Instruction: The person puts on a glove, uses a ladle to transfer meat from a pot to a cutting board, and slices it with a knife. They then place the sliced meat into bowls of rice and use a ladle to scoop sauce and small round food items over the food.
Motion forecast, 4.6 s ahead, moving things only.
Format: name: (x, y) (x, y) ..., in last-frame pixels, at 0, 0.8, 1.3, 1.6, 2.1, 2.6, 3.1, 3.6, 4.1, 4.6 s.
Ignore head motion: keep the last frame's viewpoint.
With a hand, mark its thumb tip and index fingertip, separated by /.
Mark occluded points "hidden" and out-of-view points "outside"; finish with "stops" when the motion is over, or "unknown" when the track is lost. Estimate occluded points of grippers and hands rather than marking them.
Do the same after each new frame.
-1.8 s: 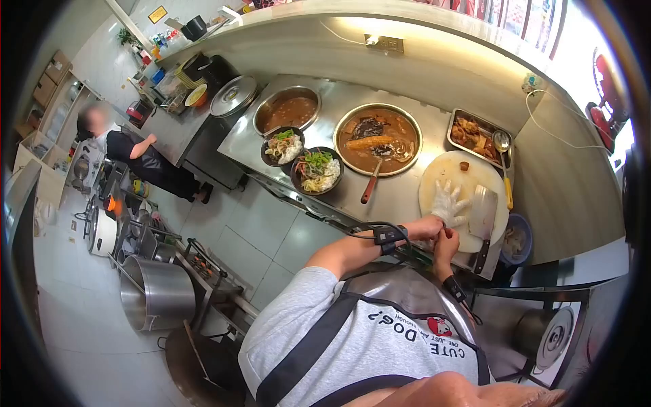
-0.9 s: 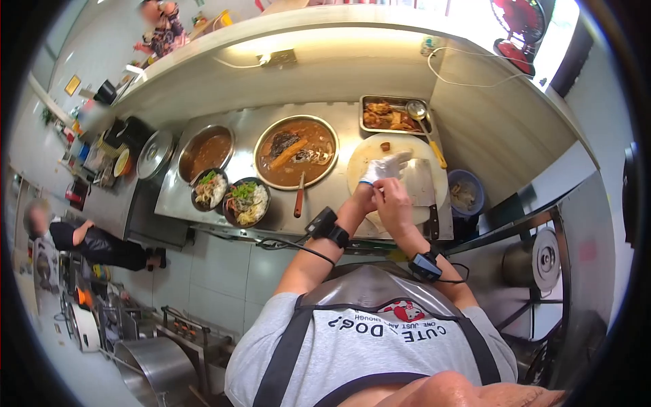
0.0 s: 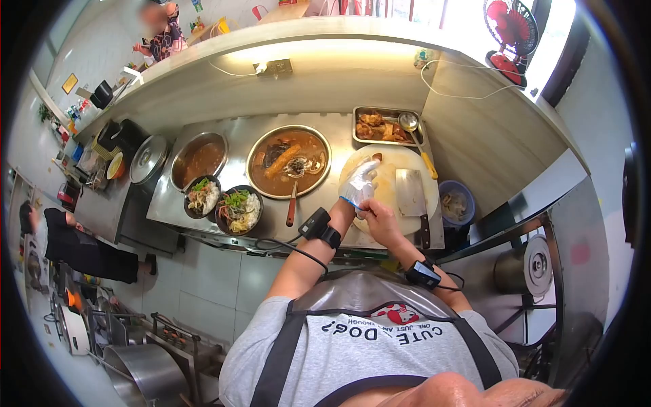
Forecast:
left hand: (355, 158)/(371, 160) (334, 141)/(357, 128) (352, 139)/(366, 135) (383, 159)/(377, 161) (380, 171)/(369, 173) (380, 178)/(368, 180) (354, 145)/(354, 151) (272, 141)/(286, 134) (233, 148)/(243, 139) (209, 142)/(217, 133)
right hand: (362, 212)/(362, 208) (367, 202)/(365, 195) (365, 224)/(368, 222) (375, 212)/(379, 203) (368, 205)/(369, 200) (360, 214)/(361, 209) (358, 209)/(365, 196) (314, 203)/(313, 205) (276, 191)/(275, 186) (301, 213)/(308, 213)

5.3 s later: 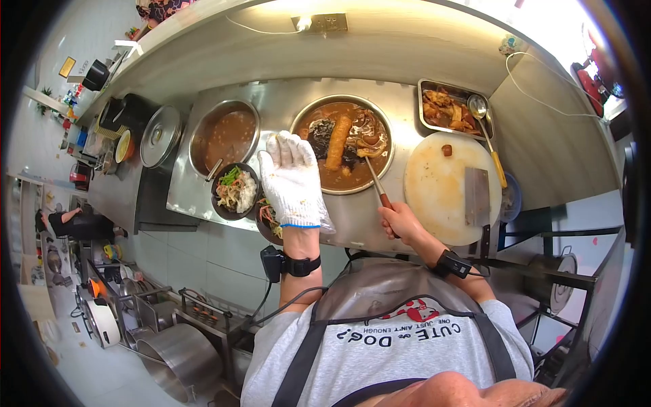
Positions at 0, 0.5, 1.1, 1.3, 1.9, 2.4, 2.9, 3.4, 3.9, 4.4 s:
skimmer ladle with red-brown wooden handle: (375, 179) (381, 181) (383, 185) (385, 189) (385, 194) (386, 191) (382, 196) (385, 192) (390, 190) (387, 185)
left hand: (260, 153)/(270, 141) (268, 155)/(282, 143) (281, 110)/(292, 102) (310, 102)/(313, 97) (352, 132)/(354, 121) (365, 134)/(355, 125) (366, 143)/(347, 138) (363, 136)/(345, 136) (360, 136)/(346, 126) (366, 129)/(356, 122)
right hand: (380, 208)/(383, 217) (397, 214)/(394, 220) (407, 226)/(400, 230) (409, 232)/(402, 233) (407, 245)/(401, 244) (404, 243)/(400, 242) (396, 248)/(392, 245) (400, 246)/(398, 241) (406, 243)/(402, 240) (406, 245)/(410, 241)

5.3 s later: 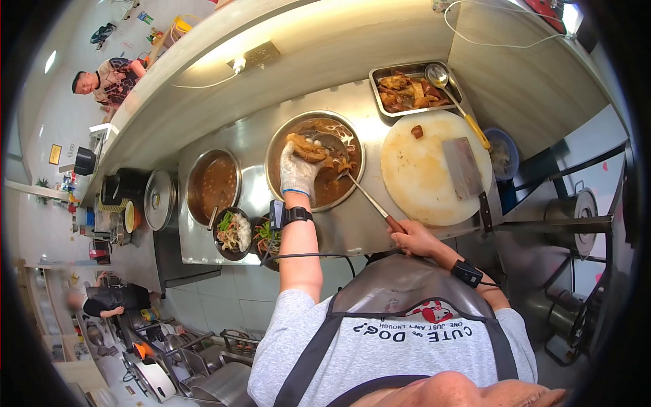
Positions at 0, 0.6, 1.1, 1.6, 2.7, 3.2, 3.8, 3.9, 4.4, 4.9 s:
skimmer ladle with red-brown wooden handle: (364, 190) (359, 185) (367, 186) (358, 196) (352, 193) stops
cleaver with dark handle: (464, 173) (464, 173) (464, 173) (464, 173) (464, 173) (464, 173) (464, 173) (462, 172) (475, 195) (458, 168)
large piece of braised meat: (307, 149) (418, 152) (416, 161) (416, 161) (416, 161) (416, 161) (416, 161) (416, 161) (417, 151) (425, 166)
small curved strip of braised pork skin: hidden hidden hidden hidden (315, 143) (308, 154) (423, 151) (437, 156) (439, 145) (439, 145)
left hand: (295, 143)/(302, 136) (421, 152)/(416, 145) (348, 147)/(344, 137) (341, 162)/(339, 146) (322, 138)/(324, 133) (297, 135)/(299, 136) (431, 131)/(432, 128) (445, 139)/(446, 134) (425, 156)/(414, 140) (428, 180)/(422, 164)
right hand: (392, 237)/(390, 234) (393, 238)/(389, 234) (394, 235)/(394, 233) (380, 237)/(383, 234) (379, 239)/(376, 234) (373, 233)/(371, 236) (477, 210)/(488, 201) (474, 209)/(483, 205) (491, 229)/(490, 230) (482, 204)/(482, 193)

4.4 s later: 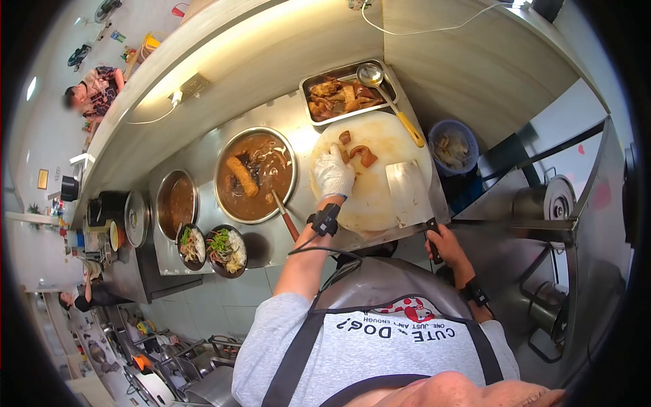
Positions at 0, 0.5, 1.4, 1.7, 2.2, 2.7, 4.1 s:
cleaver with dark handle: (410, 196) (386, 172) (347, 184) (346, 183) (361, 179) (369, 181) (354, 185)
large piece of braised meat: (343, 158) (349, 173) (344, 184) (344, 183) (348, 184) (361, 181) (350, 184)
left hand: (349, 162)/(336, 148) (349, 188)/(341, 172) (341, 206)/(333, 201) (340, 207)/(332, 202) (348, 199)/(338, 193) (366, 189)/(352, 163) (339, 206)/(324, 188)
right hand: (428, 233)/(428, 233) (410, 208)/(412, 196) (377, 209)/(384, 200) (371, 205)/(382, 199) (384, 203)/(395, 200) (388, 208)/(397, 204) (381, 210)/(392, 207)

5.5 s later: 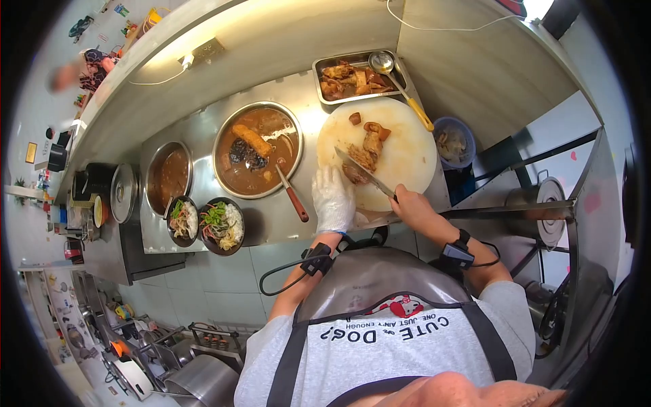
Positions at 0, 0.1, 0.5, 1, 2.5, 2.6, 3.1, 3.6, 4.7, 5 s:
cleaver with dark handle: (367, 176) (367, 177) (364, 179) (362, 184) (394, 164) (401, 173) (387, 170) (383, 193) (268, 203) (239, 234)
large piece of braised meat: (359, 163) (359, 164) (360, 164) (360, 163) (367, 160) (369, 159) (365, 168) (372, 166) (221, 202) (200, 234)
left hand: (350, 187)/(336, 167) (351, 190)/(337, 171) (352, 192)/(334, 170) (347, 191)/(331, 170) (361, 175)/(350, 155) (362, 167)/(352, 148) (358, 169)/(349, 151) (379, 179)/(366, 145) (246, 195)/(208, 182) (220, 226)/(189, 218)

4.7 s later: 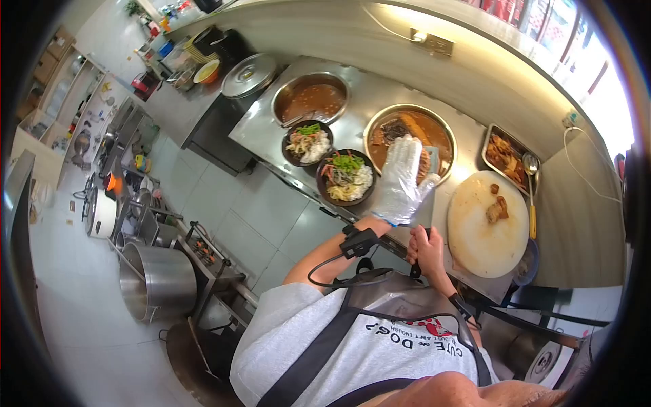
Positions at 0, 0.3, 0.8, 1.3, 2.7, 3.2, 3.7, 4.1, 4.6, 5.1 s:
cleaver with dark handle: (426, 195) (375, 197) (389, 210) (392, 201) (363, 203) (374, 205) (436, 209) (489, 237) (509, 262) (512, 259)
large piece of braised meat: (422, 165) (373, 170) (394, 179) (400, 170) (362, 169) (351, 174) (354, 184) (327, 174) stops
left hand: (436, 178)/(417, 141) (378, 178)/(356, 148) (388, 186)/(370, 155) (390, 177)/(371, 147) (369, 176)/(371, 159) (369, 176)/(370, 161) (353, 165)/(354, 149) (390, 181)/(393, 155) (508, 217)/(511, 213) (507, 203)/(509, 201)
right hand: (419, 225)/(416, 232) (371, 225)/(370, 233) (381, 231)/(379, 239) (386, 222)/(382, 231) (355, 215)/(353, 224) (372, 231)/(371, 238) (432, 241)/(429, 248) (479, 266)/(474, 271) (500, 281)/(496, 285) (505, 284)/(501, 289)

